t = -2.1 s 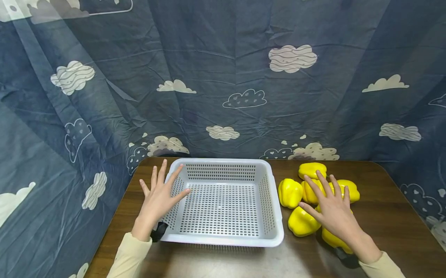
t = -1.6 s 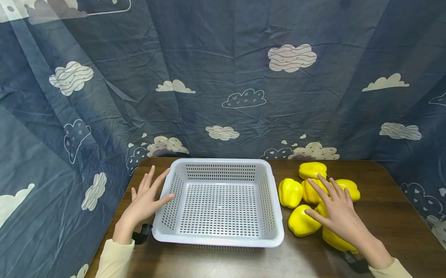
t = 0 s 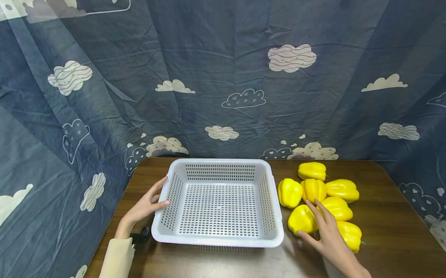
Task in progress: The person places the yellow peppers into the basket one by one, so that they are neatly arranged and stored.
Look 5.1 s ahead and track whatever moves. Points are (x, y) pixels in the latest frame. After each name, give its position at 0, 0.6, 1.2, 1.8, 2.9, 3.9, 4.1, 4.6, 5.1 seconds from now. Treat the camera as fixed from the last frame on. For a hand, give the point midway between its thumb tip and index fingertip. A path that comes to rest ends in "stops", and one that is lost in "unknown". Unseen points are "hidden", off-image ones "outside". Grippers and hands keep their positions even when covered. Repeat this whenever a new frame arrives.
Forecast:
yellow bell pepper: (302, 220) (302, 220) (302, 220) (301, 221) (304, 210) (291, 194) (285, 192) (274, 188) (263, 185)
right hand: (306, 214) (307, 216) (308, 219) (307, 220) (311, 210) (297, 194) (291, 192) (280, 189) (270, 185)

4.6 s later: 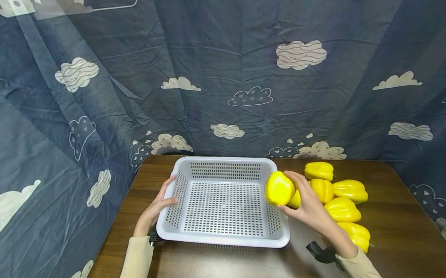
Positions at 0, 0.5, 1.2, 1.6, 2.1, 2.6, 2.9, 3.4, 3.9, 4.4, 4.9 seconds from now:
yellow bell pepper: (280, 188) (269, 185) (253, 182) (242, 183) (230, 183) (219, 184) (215, 184) (208, 185) (203, 184) (200, 183) (198, 185)
right hand: (286, 189) (276, 185) (258, 183) (247, 183) (235, 183) (225, 183) (221, 183) (214, 184) (209, 182) (206, 182) (204, 183)

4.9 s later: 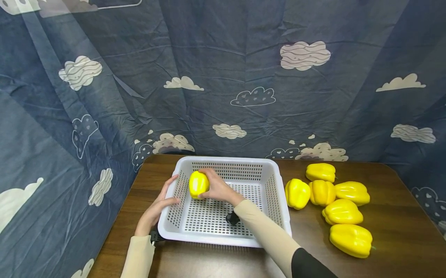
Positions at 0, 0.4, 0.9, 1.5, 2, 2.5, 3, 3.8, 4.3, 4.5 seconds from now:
right hand: (205, 183) (201, 184) (200, 185) (202, 182) (206, 178) (213, 175) (226, 171) (247, 173) (262, 174) (269, 175)

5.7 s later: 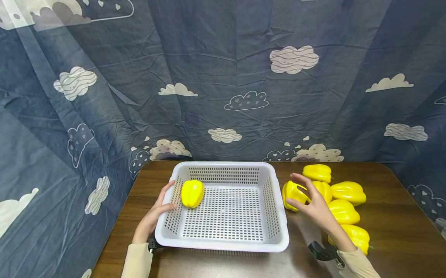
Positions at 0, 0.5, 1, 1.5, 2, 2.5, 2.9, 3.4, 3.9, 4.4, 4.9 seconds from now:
yellow bell pepper: (294, 195) (294, 195) (294, 195) (294, 195) (293, 197) (293, 197) (294, 197) (297, 194) (300, 190) (297, 185) (288, 181)
right hand: (295, 186) (301, 190) (302, 192) (301, 194) (300, 197) (300, 197) (301, 196) (305, 194) (308, 190) (306, 185) (296, 181)

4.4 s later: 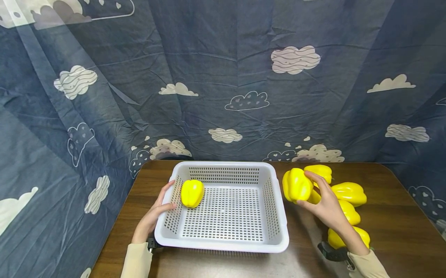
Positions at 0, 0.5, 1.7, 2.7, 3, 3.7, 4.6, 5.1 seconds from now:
yellow bell pepper: (298, 185) (288, 181) (257, 179) (226, 183) (219, 185) (211, 189) stops
right hand: (306, 186) (296, 181) (266, 178) (235, 182) (227, 185) (219, 188) stops

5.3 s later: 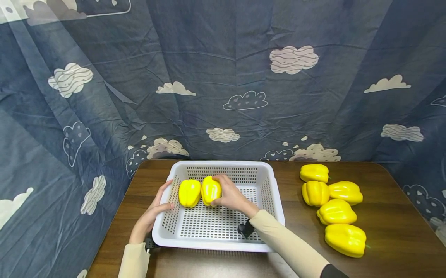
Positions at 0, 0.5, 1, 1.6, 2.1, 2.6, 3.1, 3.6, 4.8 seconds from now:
right hand: (218, 189) (218, 190) (218, 190) (218, 187) (221, 182) (229, 179) (240, 178) (249, 179) (280, 189)

